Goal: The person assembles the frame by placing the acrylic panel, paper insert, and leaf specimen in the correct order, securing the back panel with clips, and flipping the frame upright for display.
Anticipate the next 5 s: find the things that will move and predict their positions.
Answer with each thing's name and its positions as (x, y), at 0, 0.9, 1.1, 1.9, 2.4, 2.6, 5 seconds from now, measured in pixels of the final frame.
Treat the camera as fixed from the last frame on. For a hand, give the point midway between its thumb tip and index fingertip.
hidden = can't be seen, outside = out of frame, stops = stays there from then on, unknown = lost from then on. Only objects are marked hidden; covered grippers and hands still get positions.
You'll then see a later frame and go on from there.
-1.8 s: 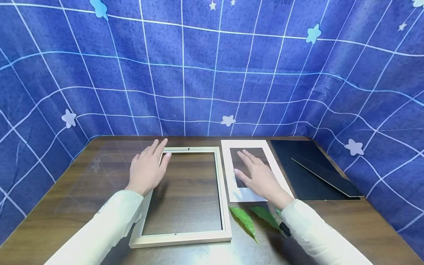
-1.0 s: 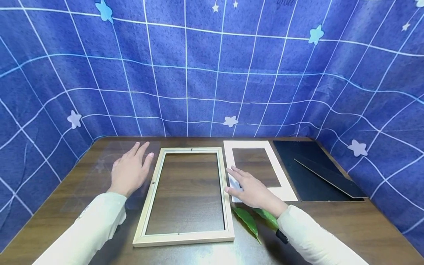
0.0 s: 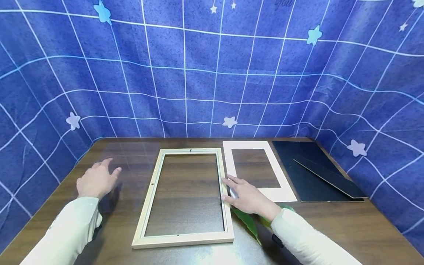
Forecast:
left hand: (111, 164) (100, 184) (99, 185) (95, 187) (94, 187) (91, 187) unknown

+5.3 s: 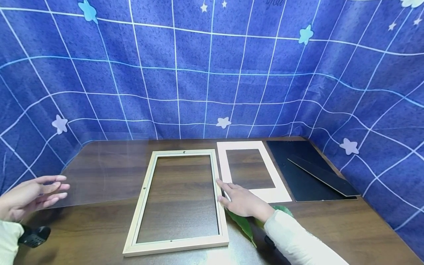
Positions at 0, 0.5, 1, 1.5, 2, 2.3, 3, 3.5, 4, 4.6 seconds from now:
clear acrylic panel: hidden (122, 169) (145, 170) (165, 175) (177, 187) (179, 190) stops

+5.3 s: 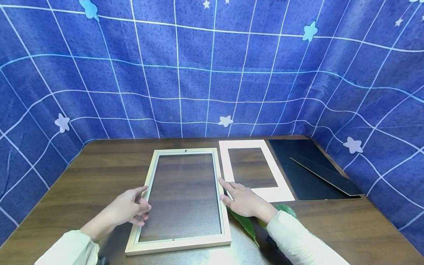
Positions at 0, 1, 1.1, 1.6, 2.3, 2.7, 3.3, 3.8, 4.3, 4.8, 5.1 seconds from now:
left hand: (143, 198) (149, 206) (149, 206) (150, 206) (142, 196) (141, 194) stops

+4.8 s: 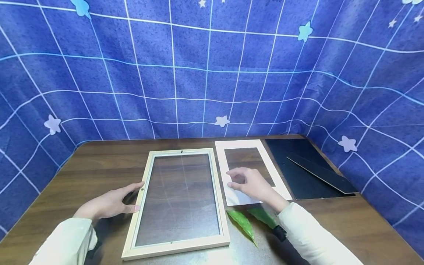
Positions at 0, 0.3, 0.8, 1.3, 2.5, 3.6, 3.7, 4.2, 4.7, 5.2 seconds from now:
white paper mat insert: (249, 169) (249, 169) (249, 169) (249, 169) (249, 169) (251, 167) (251, 167) (254, 168) (255, 167) (253, 157)
right hand: (223, 179) (235, 175) (257, 171) (270, 174) (273, 179) (275, 177) (275, 177) (278, 175) (278, 175) (281, 168)

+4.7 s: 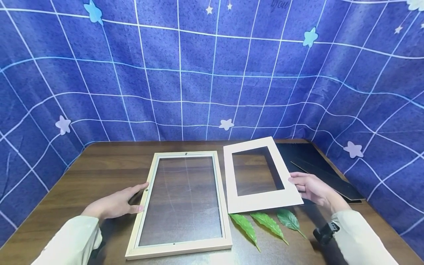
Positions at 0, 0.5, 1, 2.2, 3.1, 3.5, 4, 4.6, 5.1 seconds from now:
white paper mat insert: (258, 170) (257, 160) (243, 167) (215, 183) (206, 184) (197, 184) (189, 185) stops
right hand: (282, 179) (285, 172) (270, 175) (243, 188) (236, 190) (226, 195) (219, 196) (216, 194) (215, 189)

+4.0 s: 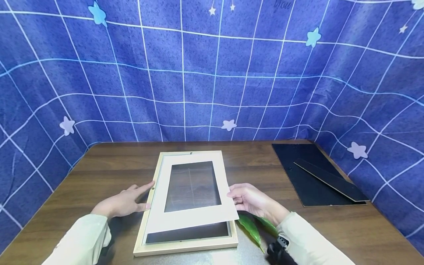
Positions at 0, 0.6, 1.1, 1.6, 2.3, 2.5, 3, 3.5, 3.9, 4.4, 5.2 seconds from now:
right hand: (222, 197) (219, 195) (218, 190) (216, 192) (215, 196) (212, 206) (206, 218) (208, 216) (206, 214) (207, 204) (215, 200)

